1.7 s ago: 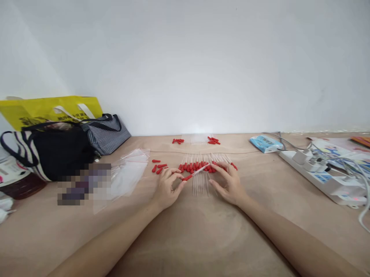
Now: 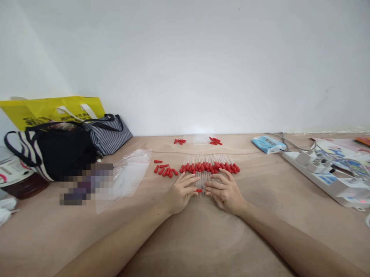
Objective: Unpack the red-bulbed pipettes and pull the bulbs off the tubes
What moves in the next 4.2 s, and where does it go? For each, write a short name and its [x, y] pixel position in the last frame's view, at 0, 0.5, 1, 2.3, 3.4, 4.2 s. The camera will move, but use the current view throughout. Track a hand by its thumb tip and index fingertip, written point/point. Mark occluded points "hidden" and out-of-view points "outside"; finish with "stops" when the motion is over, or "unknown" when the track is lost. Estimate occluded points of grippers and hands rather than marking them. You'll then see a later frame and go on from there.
red rubber bulb: [199, 191] [199, 191] [198, 191] [154, 168] hidden hidden
clear pipette tube: [206, 191] [207, 191] [207, 192] [212, 182] hidden hidden
red rubber bulb: hidden hidden hidden [182, 169] [184, 166] [198, 189]
clear pipette tube: hidden hidden hidden hidden [189, 160] [210, 189]
left hand: [197, 192]/[200, 194] [196, 193]/[200, 195] [195, 194]/[197, 197] [161, 166]/[158, 167] [190, 163]/[188, 168] [196, 191]/[194, 188]
right hand: [207, 192]/[203, 192] [207, 193]/[203, 193] [207, 193]/[204, 193] [216, 185]/[211, 186] [223, 178]/[219, 177] [208, 191]/[204, 187]

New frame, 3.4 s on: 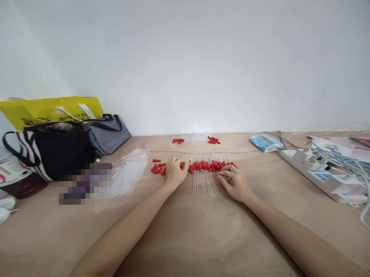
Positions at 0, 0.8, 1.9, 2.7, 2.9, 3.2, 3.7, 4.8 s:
red rubber bulb: [182, 165] [195, 187] [197, 190] [171, 167] [151, 166] [156, 168] hidden hidden
clear pipette tube: [187, 159] [207, 187] [203, 190] [219, 173] [219, 177] [217, 182] hidden hidden
red rubber bulb: hidden hidden hidden hidden hidden [180, 168] [180, 167] [194, 187]
left hand: [187, 162]/[185, 167] [193, 189]/[191, 187] [193, 190]/[197, 192] [171, 170]/[174, 166] [157, 165]/[155, 161] [164, 168]/[160, 167] [181, 169]/[180, 168] [191, 188]/[190, 187]
right hand: [220, 176]/[216, 176] [206, 189]/[202, 185] [205, 191]/[201, 191] [221, 178]/[215, 173] [225, 180]/[221, 180] [221, 181]/[218, 183] [217, 181]/[212, 182] [209, 188]/[205, 178]

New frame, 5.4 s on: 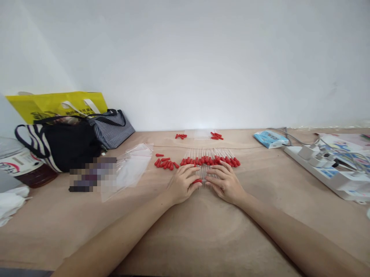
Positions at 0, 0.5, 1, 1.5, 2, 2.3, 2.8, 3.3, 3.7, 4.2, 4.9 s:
red rubber bulb: [198, 181] [185, 177] [158, 160] hidden hidden hidden hidden hidden hidden hidden hidden
clear pipette tube: [207, 182] [215, 177] [224, 170] [222, 178] hidden hidden hidden hidden hidden hidden hidden
red rubber bulb: hidden hidden [183, 162] [183, 162] [184, 162] [181, 157] [198, 175] [200, 179] [202, 182] [200, 183] [172, 160]
clear pipette tube: hidden hidden hidden hidden [186, 153] [185, 151] [211, 177] [210, 180] [209, 182] [208, 183] [223, 167]
left hand: [200, 184]/[202, 179] [187, 180]/[189, 181] [161, 161]/[162, 155] [171, 161]/[169, 160] [185, 159]/[179, 161] [183, 155]/[178, 158] [197, 176]/[197, 177] [202, 182]/[203, 176] [201, 183]/[201, 184] [199, 183]/[199, 187] [175, 164]/[178, 160]
right hand: [209, 183]/[204, 180] [216, 179]/[213, 180] [227, 173]/[222, 172] [226, 176]/[220, 172] [225, 176]/[221, 172] [226, 170]/[223, 170] [214, 180]/[211, 168] [209, 180]/[205, 178] [210, 182]/[206, 183] [211, 182]/[206, 182] [224, 171]/[219, 168]

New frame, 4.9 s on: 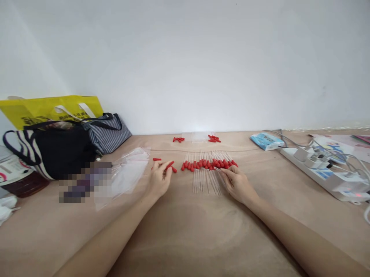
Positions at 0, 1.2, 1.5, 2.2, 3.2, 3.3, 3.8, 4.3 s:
red rubber bulb: hidden hidden [215, 164] [197, 186] [197, 192] [197, 192] [180, 172] [155, 167]
clear pipette tube: hidden hidden hidden [209, 184] [205, 193] [205, 193] [216, 179] [226, 174]
left hand: [173, 169]/[176, 165] [199, 167]/[198, 166] [218, 164]/[219, 162] [191, 188]/[198, 185] [195, 193]/[200, 194] [195, 194]/[200, 195] [176, 175]/[180, 169] [161, 164]/[158, 164]
right hand: [223, 175]/[217, 172] [227, 174]/[224, 175] [229, 172]/[226, 171] [211, 186]/[206, 177] [206, 192]/[205, 194] [207, 193]/[205, 195] [219, 180]/[215, 177] [232, 177]/[227, 175]

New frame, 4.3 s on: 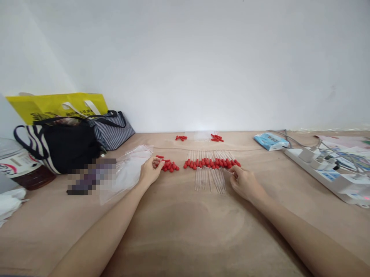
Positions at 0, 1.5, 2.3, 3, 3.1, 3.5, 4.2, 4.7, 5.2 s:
red rubber bulb: hidden [201, 184] [201, 188] [192, 178] [184, 171] [146, 161] [149, 157] hidden hidden
clear pipette tube: hidden [215, 183] [210, 189] [215, 180] [216, 179] [225, 174] [222, 181] hidden hidden
left hand: [163, 161]/[161, 161] [195, 186]/[200, 179] [199, 189]/[201, 191] [190, 178]/[193, 178] [181, 170]/[184, 168] [152, 161]/[149, 157] [156, 155]/[155, 154] [169, 152]/[169, 151] [173, 150]/[173, 149]
right hand: [234, 176]/[229, 174] [213, 184]/[210, 175] [209, 189]/[207, 190] [218, 183]/[214, 182] [219, 180]/[214, 177] [225, 173]/[221, 172] [220, 177]/[219, 177] [212, 189]/[216, 177] [224, 172]/[222, 165]

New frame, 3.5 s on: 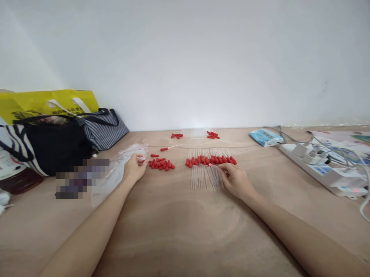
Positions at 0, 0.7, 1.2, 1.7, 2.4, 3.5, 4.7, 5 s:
clear pipette tube: [221, 172] [218, 179] hidden hidden hidden hidden hidden hidden
red rubber bulb: [164, 149] [164, 149] [165, 147] [168, 145] [191, 181] [186, 181] hidden hidden
clear pipette tube: [173, 146] [173, 146] [173, 146] [176, 145] [202, 181] [208, 177] hidden hidden
left hand: [146, 160]/[143, 156] [150, 154]/[149, 153] [165, 151]/[164, 149] [168, 148]/[168, 147] [192, 183]/[192, 181] [186, 182]/[190, 182] [178, 165]/[178, 163] [189, 163]/[188, 162]
right hand: [221, 171]/[217, 170] [216, 175]/[215, 174] [208, 187]/[212, 174] [219, 169]/[218, 163] [204, 183]/[201, 180] [210, 180]/[208, 180] [203, 184]/[205, 176] [203, 186]/[204, 174]

